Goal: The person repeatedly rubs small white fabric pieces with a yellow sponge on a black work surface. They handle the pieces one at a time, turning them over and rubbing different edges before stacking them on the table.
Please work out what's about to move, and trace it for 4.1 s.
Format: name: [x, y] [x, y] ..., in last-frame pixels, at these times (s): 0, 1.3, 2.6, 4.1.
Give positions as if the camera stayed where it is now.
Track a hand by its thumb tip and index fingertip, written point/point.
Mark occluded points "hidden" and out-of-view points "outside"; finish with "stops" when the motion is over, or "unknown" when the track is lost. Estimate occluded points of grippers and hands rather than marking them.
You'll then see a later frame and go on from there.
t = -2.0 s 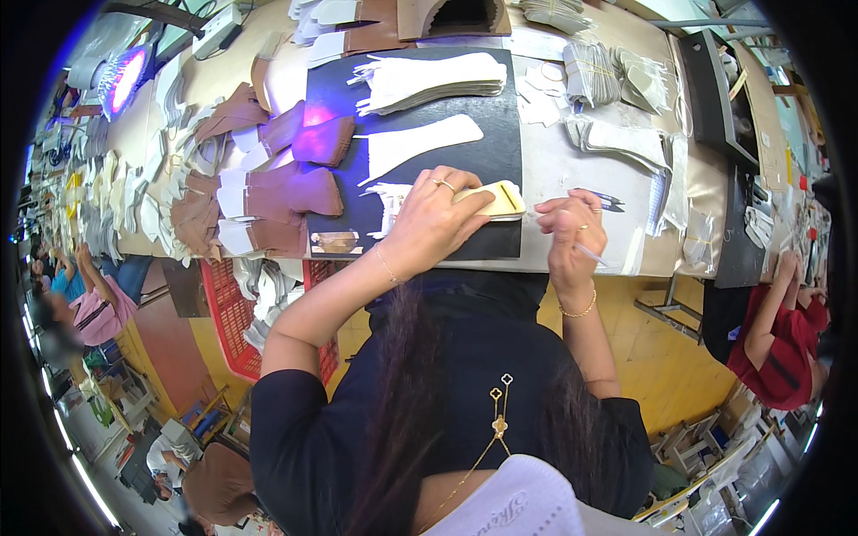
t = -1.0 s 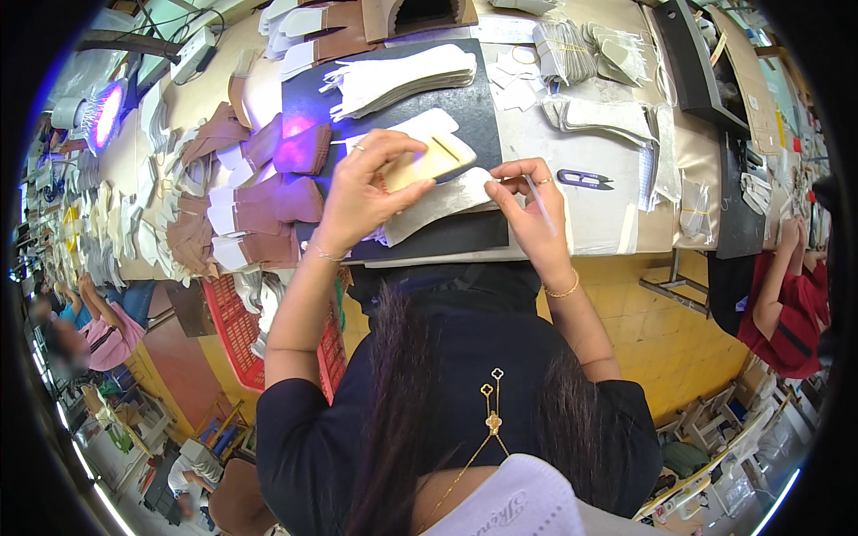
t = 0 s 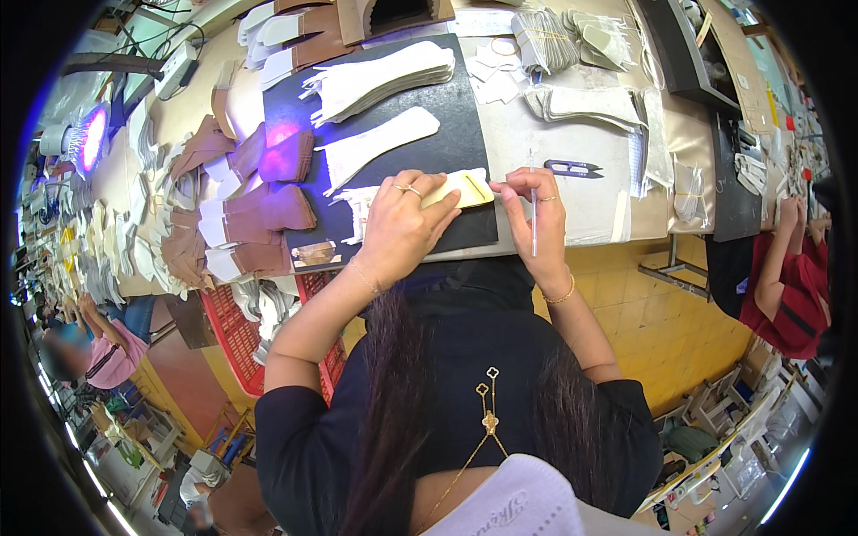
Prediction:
yellow slotted template: [449, 192] [449, 199] [446, 190] [424, 169]
thin white marking pen: [534, 221] [553, 219] [549, 211] [502, 231]
white fabric piece: [426, 198] [424, 191] [424, 192] [410, 178]
left hand: [452, 214]/[454, 196] [449, 216]/[456, 201] [440, 210]/[442, 194] [426, 189]/[418, 157]
right hand: [507, 188]/[508, 183] [531, 192]/[519, 188] [530, 198]/[525, 172] [466, 231]/[473, 194]

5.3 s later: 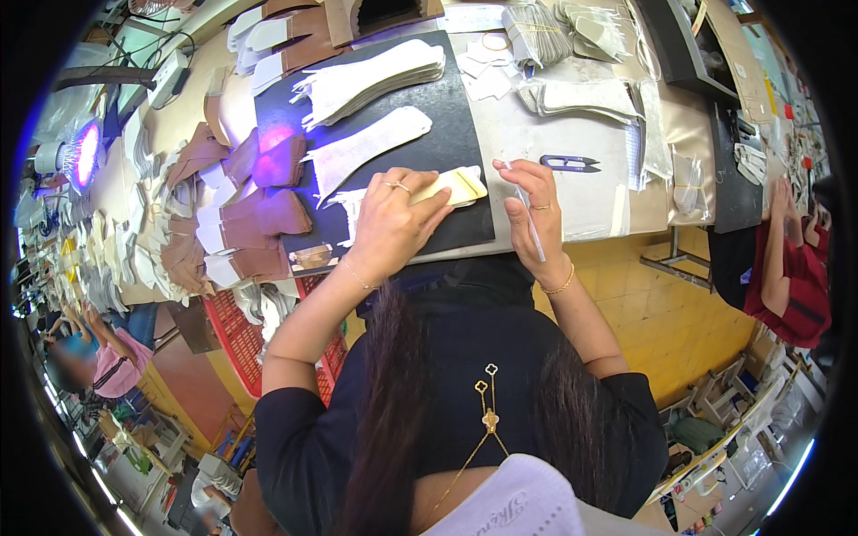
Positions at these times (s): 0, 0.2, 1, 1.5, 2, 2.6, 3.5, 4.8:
yellow slotted template: [445, 189] [443, 189] [446, 188] [443, 188] [442, 186] [395, 185] [412, 185] [428, 195]
thin white marking pen: [527, 214] [522, 222] [529, 227] [539, 239] [511, 213] [470, 173] [511, 223] [483, 228]
white fabric piece: [422, 194] [422, 195] [421, 197] [421, 195] [426, 188] [406, 175] [363, 141] [363, 141]
left hand: [445, 211]/[444, 195] [447, 211]/[446, 193] [446, 209]/[446, 189] [441, 207]/[435, 180] [436, 209]/[433, 184] [402, 201]/[391, 167] [408, 205]/[407, 181] [434, 215]/[436, 194]
right hand: [498, 196]/[500, 173] [484, 191]/[483, 188] [488, 202]/[499, 212] [502, 210]/[500, 194] [489, 191]/[489, 170] [467, 191]/[453, 166] [494, 211]/[495, 176] [465, 205]/[459, 199]

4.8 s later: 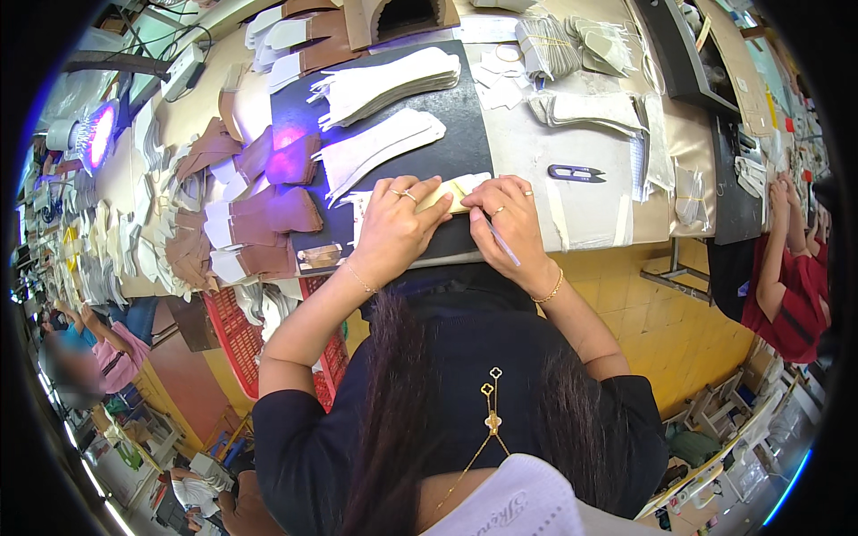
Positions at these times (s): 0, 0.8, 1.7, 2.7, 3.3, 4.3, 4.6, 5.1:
yellow slotted template: [440, 200] [445, 194] [423, 169] [397, 203] [397, 203] [423, 197] [427, 188] [425, 189]
thin white marking pen: [493, 233] [522, 243] [500, 203] hidden hidden [444, 55] [479, 159] hidden
white fabric piece: [426, 200] [426, 198] [407, 173] [375, 145] stops
left hand: [444, 220]/[448, 198] [442, 213]/[442, 189] [420, 189]/[417, 169] [378, 121]/[378, 104] [387, 2]/outside [419, 197]/[415, 177] [428, 221]/[421, 204] [437, 191]/[430, 176]
right hand: [476, 210]/[471, 204] [500, 213]/[497, 205] [462, 168]/[468, 134] [387, 52]/[386, 37] [387, 42]/[386, 37] [421, 58]/[421, 48] [458, 145]/[452, 133] [389, 46]/[397, 25]

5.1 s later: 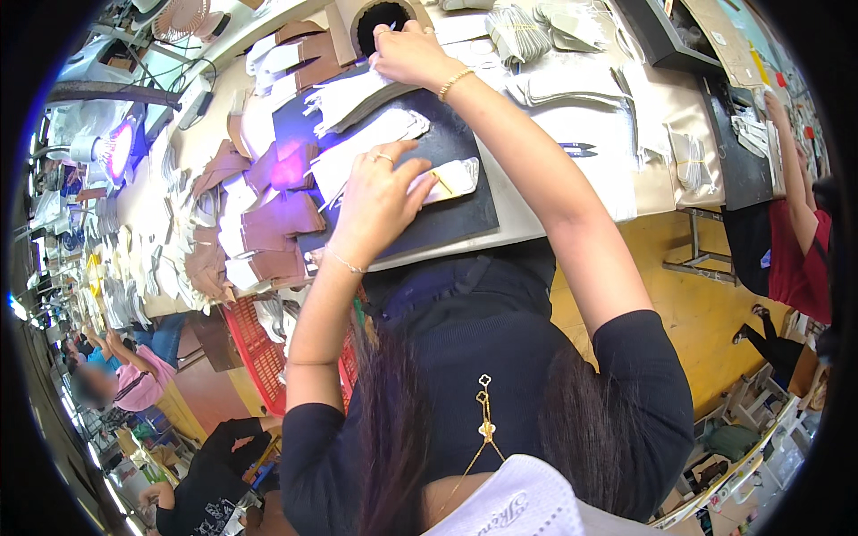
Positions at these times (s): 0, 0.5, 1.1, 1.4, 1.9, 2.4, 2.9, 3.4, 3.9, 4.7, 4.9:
yellow slotted template: [424, 186] [433, 189] [436, 190] [436, 191] [443, 190] [447, 192] [443, 191] [449, 190] [323, 153] [448, 193] [448, 194]
thin white marking pen: hidden hidden hidden hidden [526, 164] [542, 183] [491, 201] [532, 217] [484, 227] [519, 216] [500, 213]
white fabric piece: [418, 186] [418, 186] [418, 186] [418, 186] [416, 187] [420, 189] [416, 193] [419, 191] [314, 156] [368, 148] [368, 148]
left hand: [429, 181]/[421, 167] [426, 205]/[421, 186] [428, 210]/[422, 186] [430, 210]/[424, 188] [429, 208]/[425, 190] [442, 205]/[441, 191] [447, 202]/[445, 188] [441, 204]/[437, 179] [334, 160]/[315, 134] [442, 207]/[444, 191] [446, 206]/[446, 189]
right hand: [374, 59]/[380, 40] [363, 56]/[372, 34] outside [395, 1]/outside [488, 140]/[475, 127] [507, 159]/[494, 149] [468, 186]/[463, 179] [502, 189]/[493, 184] [464, 206]/[456, 200] [493, 191]/[487, 186] [476, 194]/[471, 190]

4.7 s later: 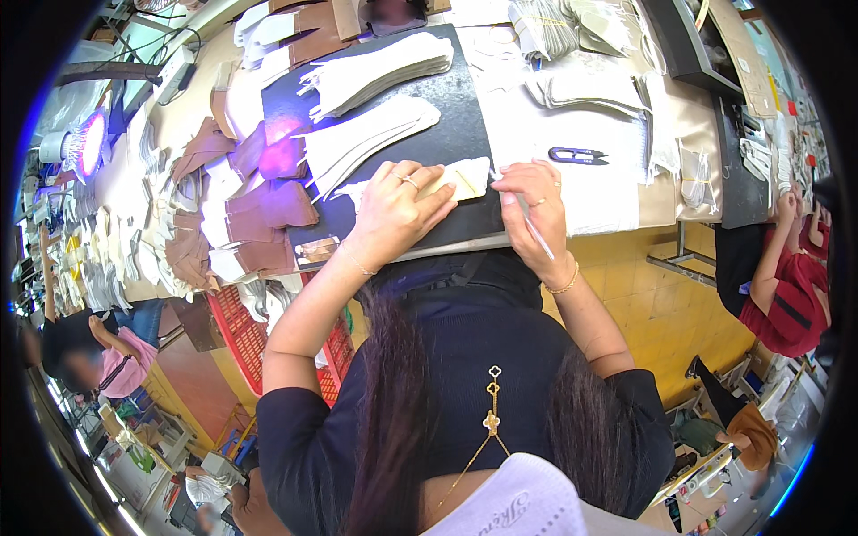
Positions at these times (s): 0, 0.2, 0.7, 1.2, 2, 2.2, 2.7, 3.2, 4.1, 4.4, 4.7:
yellow slotted template: [448, 184] [447, 184] [446, 182] [381, 158] [445, 182] [446, 181] [443, 181] [447, 180] [431, 188] [312, 151] [388, 120]
thin white marking pen: [528, 224] [507, 218] [535, 236] [489, 231] [539, 214] [533, 215] [497, 207] [540, 230] [492, 162] [511, 214] [552, 215]
white fabric piece: [422, 189] [422, 190] [421, 190] [381, 156] [366, 132] [366, 132] [366, 132] [366, 132] [366, 132] hidden hidden
white fabric piece: hidden hidden hidden [419, 193] [421, 187] [422, 186] [420, 189] [422, 185] [424, 185] [312, 145] [372, 126]
left hand: [445, 203]/[449, 187] [449, 203]/[452, 185] [445, 200]/[445, 178] [383, 172]/[375, 146] [439, 203]/[439, 188] [447, 201]/[447, 186] [452, 201]/[451, 185] [447, 197]/[443, 177] [443, 201]/[435, 168] [334, 164]/[307, 133] [396, 143]/[391, 116]
right hand: [503, 194]/[497, 190] [483, 195]/[479, 191] [512, 209]/[506, 213] [467, 202]/[462, 188] [521, 187]/[515, 168] [513, 190]/[506, 171] [474, 186]/[475, 183] [514, 197]/[508, 197] [504, 165]/[501, 141] [483, 179]/[479, 153] [515, 168]/[511, 144]

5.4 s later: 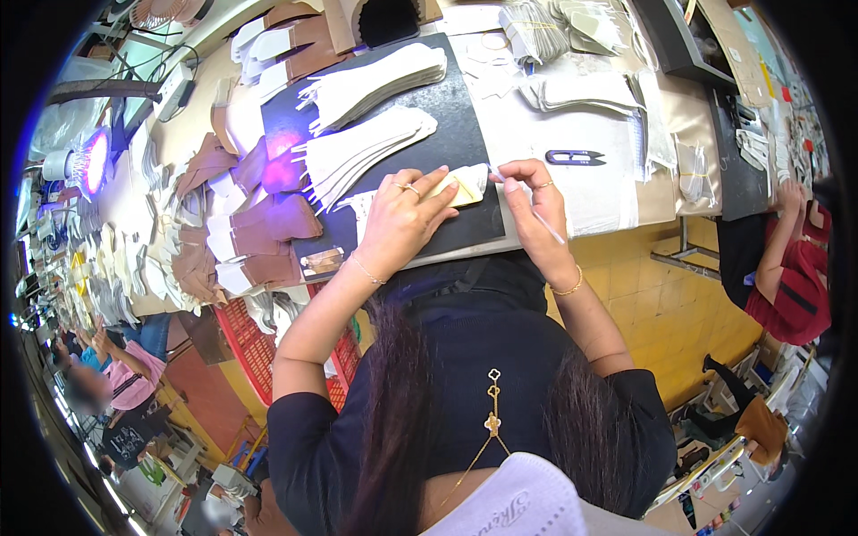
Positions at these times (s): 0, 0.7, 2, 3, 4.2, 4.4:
yellow slotted template: [448, 190] [446, 191] [445, 205] [364, 126] [449, 192] [446, 193]
thin white marking pen: [538, 217] [510, 234] [529, 197] [528, 196] [504, 175] [491, 176]
white fabric piece: [424, 197] [422, 198] [425, 192] [374, 133] [367, 141] [367, 141]
left hand: [452, 215]/[453, 189] [451, 212]/[453, 192] [440, 219]/[453, 197] [377, 136]/[380, 111] [448, 212]/[452, 194] [451, 210]/[451, 193]
right hand: [505, 182]/[500, 168] [494, 218]/[489, 211] [491, 173]/[493, 169] [495, 174]/[503, 160] [486, 174]/[483, 183] [464, 185]/[470, 187]

